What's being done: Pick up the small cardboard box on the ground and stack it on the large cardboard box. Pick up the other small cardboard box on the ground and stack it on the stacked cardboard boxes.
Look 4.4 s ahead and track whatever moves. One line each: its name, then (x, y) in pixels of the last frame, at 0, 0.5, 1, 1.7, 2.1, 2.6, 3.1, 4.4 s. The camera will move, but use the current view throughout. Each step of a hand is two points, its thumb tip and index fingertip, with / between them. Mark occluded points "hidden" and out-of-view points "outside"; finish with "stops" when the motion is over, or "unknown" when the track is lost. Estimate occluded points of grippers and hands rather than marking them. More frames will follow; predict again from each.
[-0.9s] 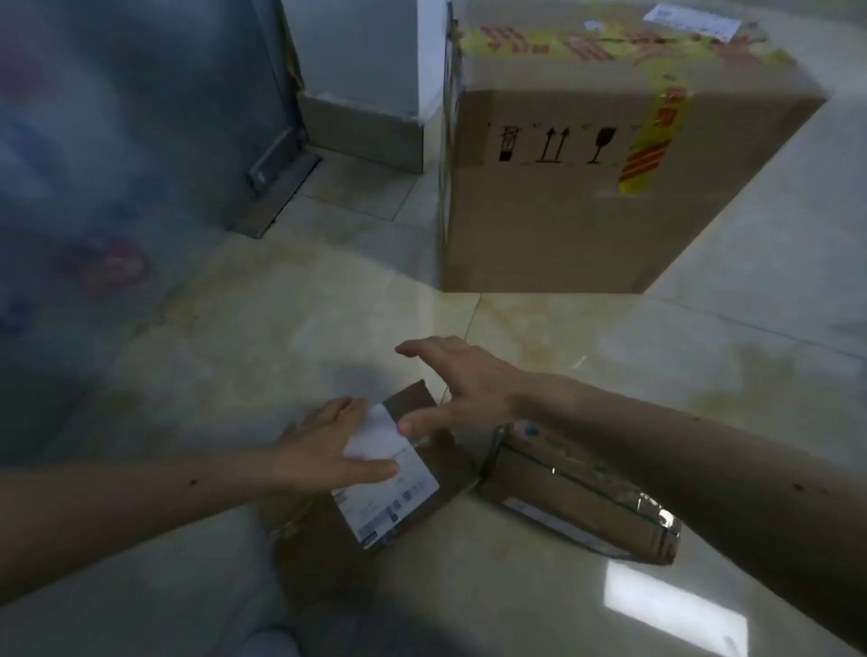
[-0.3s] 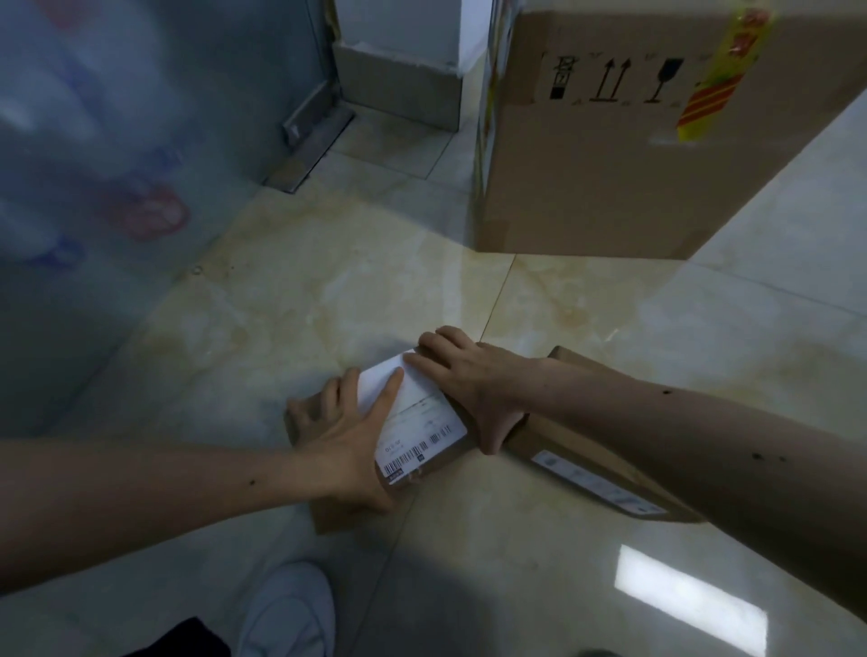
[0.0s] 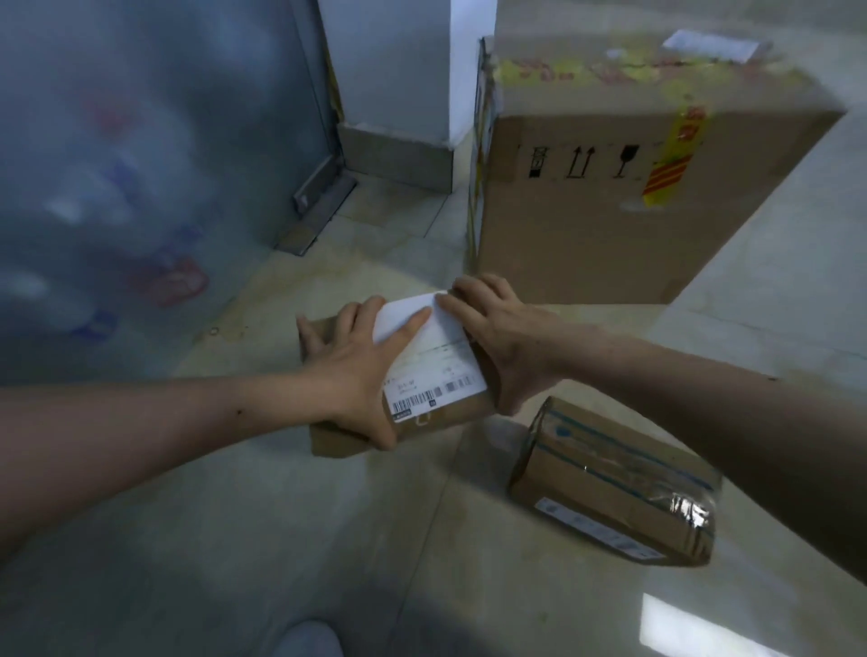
small flat cardboard box with white label on top: (404, 371) outside (660, 13) outside stops
small cardboard box with blue-striped tape: (616, 485) (616, 485) (616, 485) (616, 485) (616, 485) (618, 458) (819, 59) outside
left hand: (400, 440)/(424, 296) (619, 31)/outside (638, 20)/outside (683, 103)/outside (583, 467)/(621, 342) (567, 479)/(613, 375) (765, 67)/outside outside
right hand: (496, 414)/(442, 290) (785, 38)/outside (766, 32)/outside (728, 115)/outside (633, 469)/(650, 356) (685, 534)/(666, 392) outside outside

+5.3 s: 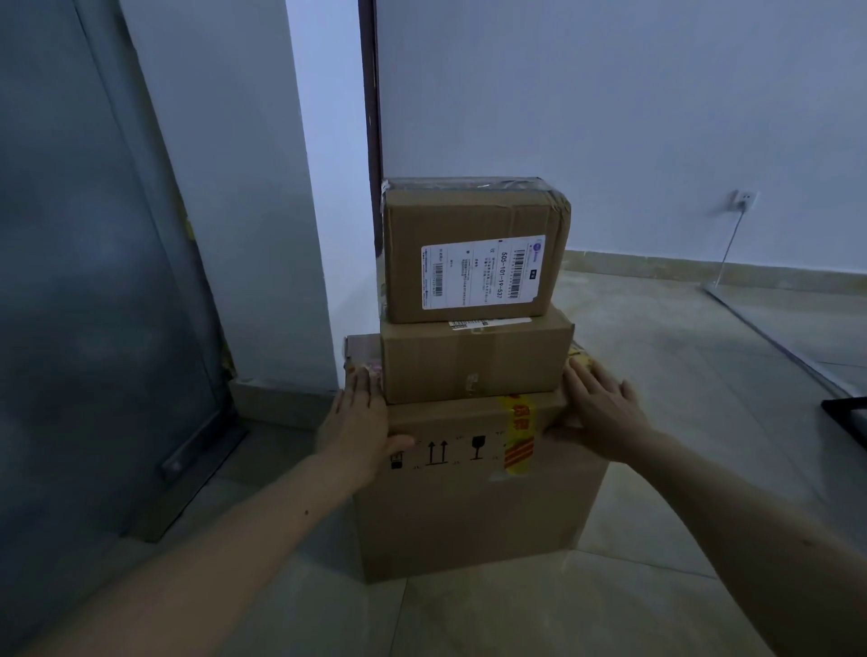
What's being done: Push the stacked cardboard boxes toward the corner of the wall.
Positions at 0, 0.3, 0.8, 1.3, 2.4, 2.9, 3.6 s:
small flat cardboard box with white label on top: (474, 354) (467, 358) (336, 373) (101, 410) (121, 372) (158, 345) (149, 345)
small cardboard box with blue-striped tape: (473, 252) (471, 248) (340, 252) (94, 267) (113, 249) (149, 236) (148, 241)
large cardboard box with yellow tape: (477, 474) (471, 477) (363, 491) (183, 535) (179, 498) (204, 461) (199, 464)
left hand: (416, 432)/(371, 367) (409, 435)/(366, 369) (290, 456)/(240, 393) (68, 521)/outside (144, 481)/(66, 440) (208, 433)/(104, 396) (235, 434)/(102, 396)
right hand: (541, 429)/(562, 357) (540, 432)/(556, 358) (433, 432)/(451, 357) (268, 448)/(280, 364) (282, 381)/(292, 326) (291, 362)/(287, 326) (307, 346)/(301, 326)

